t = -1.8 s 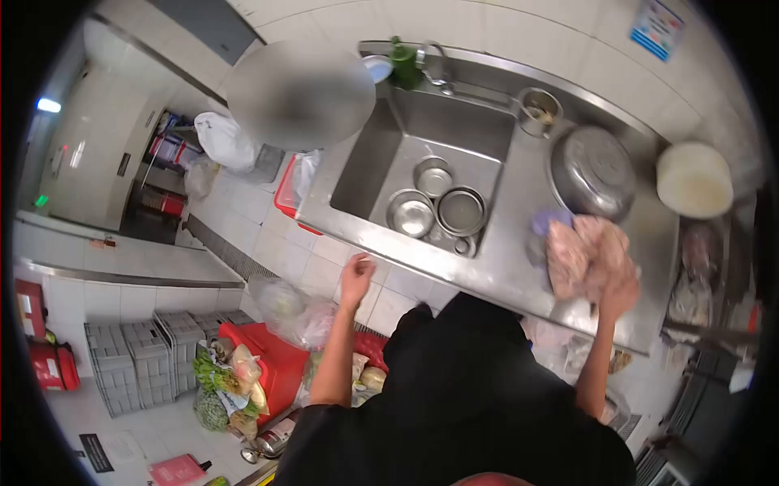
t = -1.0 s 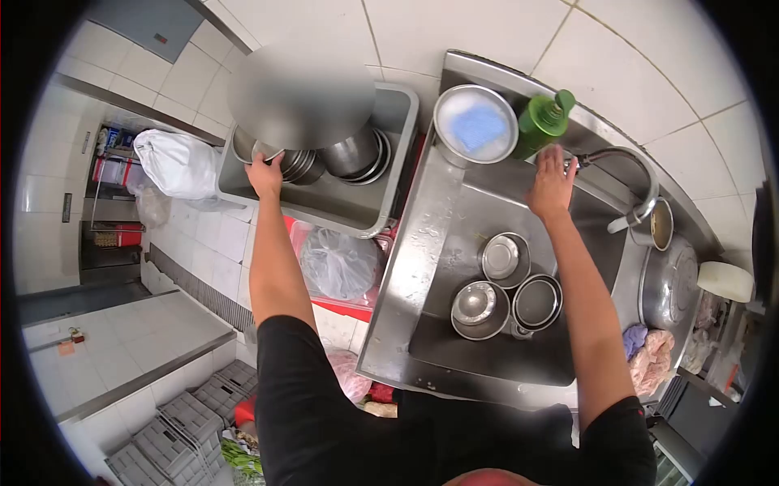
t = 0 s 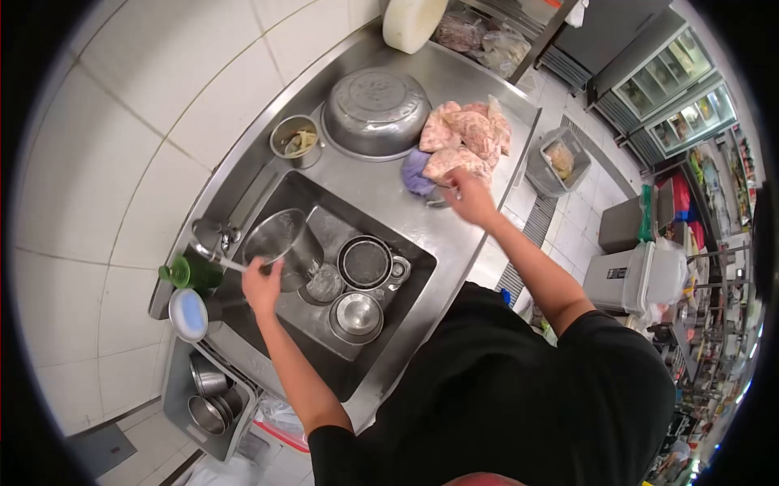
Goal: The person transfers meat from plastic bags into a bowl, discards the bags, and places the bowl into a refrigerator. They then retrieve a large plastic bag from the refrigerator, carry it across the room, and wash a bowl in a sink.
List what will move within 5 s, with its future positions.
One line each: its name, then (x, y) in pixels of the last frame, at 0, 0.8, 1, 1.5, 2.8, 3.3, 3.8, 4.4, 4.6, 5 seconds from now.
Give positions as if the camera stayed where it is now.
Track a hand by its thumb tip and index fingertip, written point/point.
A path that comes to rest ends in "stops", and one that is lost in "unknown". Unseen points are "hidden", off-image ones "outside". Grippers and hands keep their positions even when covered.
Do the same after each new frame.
deep stainless steel bowl: (282, 249) (422, 226) (465, 215) (453, 227) stops
small plastic bag of meat: (439, 126) (439, 126) (439, 126) (439, 126) (439, 126) (440, 122) (482, 129) (458, 167) (465, 178) (478, 190)
knotted plastic bag of meat: (472, 131) (472, 131) (472, 131) (471, 129) (470, 158) stops
large plastic bag of meat: (453, 165) (484, 170) (496, 175) (483, 190) stops
left hand: (283, 261)/(270, 265) (421, 264)/(414, 257) (474, 253)/(461, 249) (459, 260)/(447, 232) (453, 244)/(444, 224) (442, 277)/(431, 261) (463, 194)/(433, 175) (432, 172)/(424, 153) (457, 169)/(447, 156) (484, 172)/(471, 160)
right hand: (446, 192)/(449, 180) (512, 173)/(493, 167) (523, 179)/(507, 167) (488, 148)/(498, 124) (511, 117)/(510, 102) (449, 134)/(438, 113) (497, 135)/(486, 117) (494, 170)/(476, 149) (484, 168)/(467, 154) (481, 183)/(476, 163)

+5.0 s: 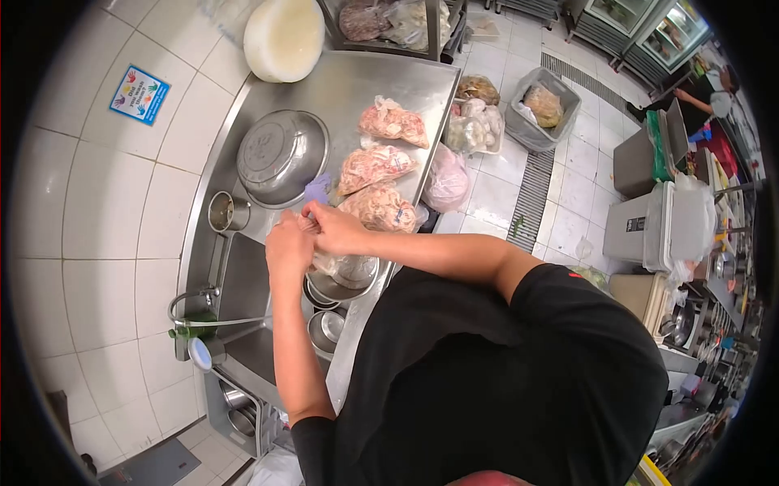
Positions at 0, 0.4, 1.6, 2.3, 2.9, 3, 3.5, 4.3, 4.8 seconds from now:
small plastic bag of meat: (314, 241) (268, 264) (299, 243) (311, 233) (302, 232) (300, 232) (289, 222) (272, 236) (284, 247)
left hand: (299, 230)/(290, 220) (234, 257)/(237, 235) (288, 238)/(275, 223) (300, 216)/(290, 204) (290, 217)/(283, 204) (287, 214)/(280, 204) (253, 230)/(249, 223) (246, 241)/(247, 226) (266, 250)/(265, 235)
right hand: (304, 240)/(308, 213) (378, 259)/(374, 250) (294, 246)/(293, 220) (311, 235)/(302, 213) (311, 242)/(292, 226) (308, 243)/(288, 227) (324, 245)/(316, 237) (299, 202)/(293, 191) (304, 227)/(293, 214)

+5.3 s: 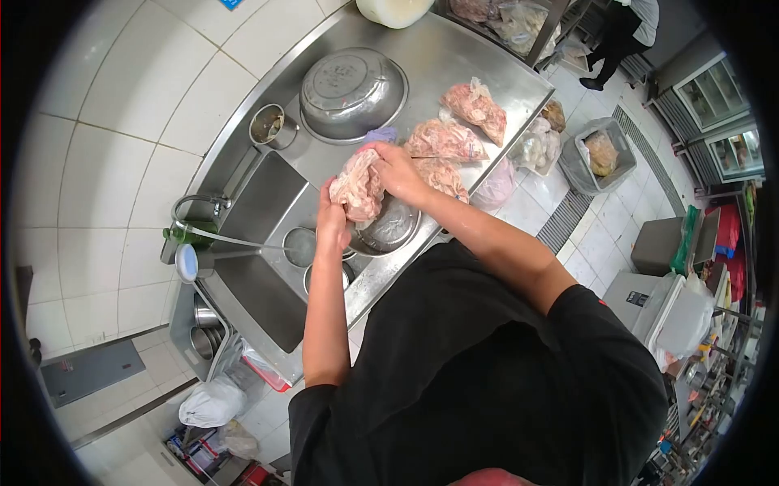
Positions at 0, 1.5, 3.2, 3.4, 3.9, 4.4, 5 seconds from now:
small plastic bag of meat: (360, 185) (367, 210) (590, 411) (576, 412) (640, 385) (688, 355) (678, 345)
knotted plastic bag of meat: (446, 141) (446, 141) (445, 130) (454, 125) (562, 138) (653, 165) (607, 203)
left hand: (340, 191)/(338, 175) (343, 211)/(350, 208) (440, 129)/(434, 107) (455, 128)/(451, 102) unknown
right hand: (375, 160)/(363, 152) (404, 224)/(395, 217) (605, 406)/(607, 402) (592, 404)/(593, 402) unknown

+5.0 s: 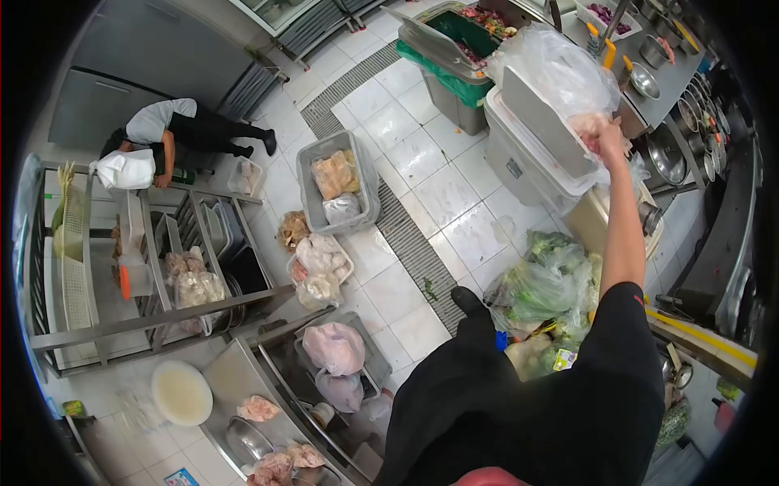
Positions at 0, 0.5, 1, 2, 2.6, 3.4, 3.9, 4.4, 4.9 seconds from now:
knotted plastic bag of meat: (273, 469) (276, 474) (275, 485) (301, 485) outside outside (301, 482) outside outside
left hand: (272, 475)/(256, 476) outside outside outside outside outside outside outside outside
right hand: (592, 120)/(595, 119) (551, 147)/(566, 143) (358, 295)/(342, 270) outside outside outside/(297, 484) outside/(285, 483) outside outside

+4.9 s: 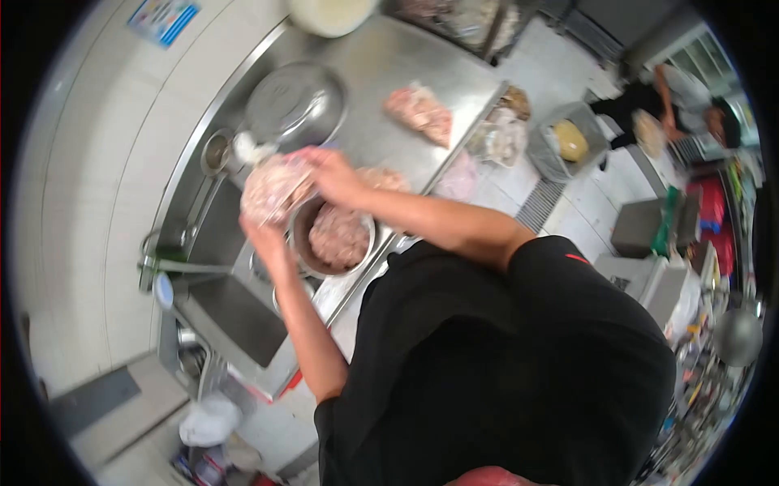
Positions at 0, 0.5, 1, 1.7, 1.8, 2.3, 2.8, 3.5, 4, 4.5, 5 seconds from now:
knotted plastic bag of meat: (278, 187) (287, 207) (335, 243) (315, 225) (311, 226) (317, 233) (298, 237) (296, 221) (302, 145) (568, 204) (701, 314)
large plastic bag of meat: (383, 183) (383, 183) (383, 183) (383, 183) (383, 183) (383, 183) (383, 183) (383, 183) (383, 183) (392, 201) (396, 196)
left hand: (258, 212)/(253, 201) (260, 227)/(262, 206) (285, 222)/(306, 213) (283, 211)/(299, 225) (277, 211)/(292, 224) (303, 213)/(311, 225) (271, 217)/(273, 225) (285, 222)/(289, 214) (326, 168)/(325, 153) (377, 193)/(386, 165) (378, 194)/(385, 164)
right hand: (299, 163)/(286, 160) (295, 185)/(280, 185) (306, 228)/(302, 219) (311, 196)/(309, 192) (311, 197)/(306, 195) (326, 214)/(330, 207) (314, 230)/(309, 229) (308, 212)/(305, 214) (311, 160)/(302, 146) (574, 195)/(570, 192) (691, 261)/(693, 271)

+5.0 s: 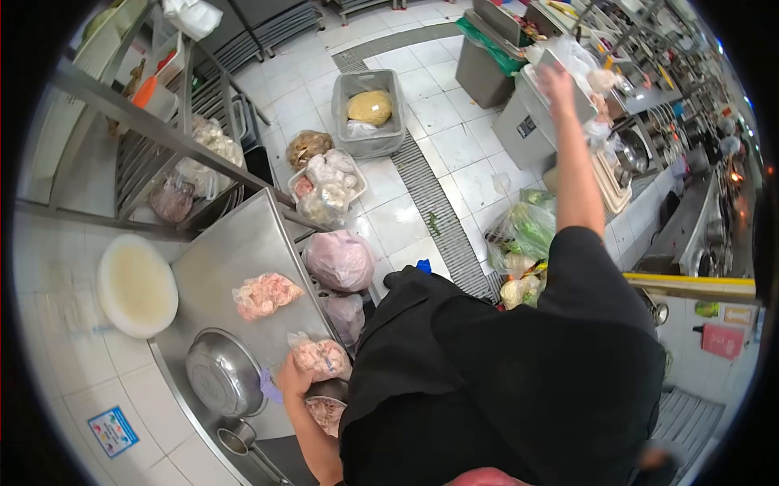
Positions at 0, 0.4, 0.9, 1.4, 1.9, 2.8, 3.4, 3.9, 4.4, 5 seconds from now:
large plastic bag of meat: (321, 358) (300, 352) (278, 370) (259, 443) (307, 452) (298, 479) (292, 479) (259, 456) (409, 245) hidden
left hand: (313, 372)/(293, 350) (304, 356)/(282, 349) (290, 359)/(276, 355) (281, 429)/(268, 426) (317, 450)/(310, 444) (317, 451)/(306, 449) (302, 451)/(300, 446) (325, 412)/(293, 423) (318, 410)/(301, 426) (319, 400)/(291, 408)
right hand: (535, 67)/(549, 65) (309, 294)/(289, 282) (307, 355)/(284, 342) (273, 411)/(250, 413) (291, 413)/(292, 416) (296, 431)/(282, 437) (284, 443)/(283, 442) (268, 389)/(261, 383) (424, 222)/(421, 212) (400, 166)/(398, 147)

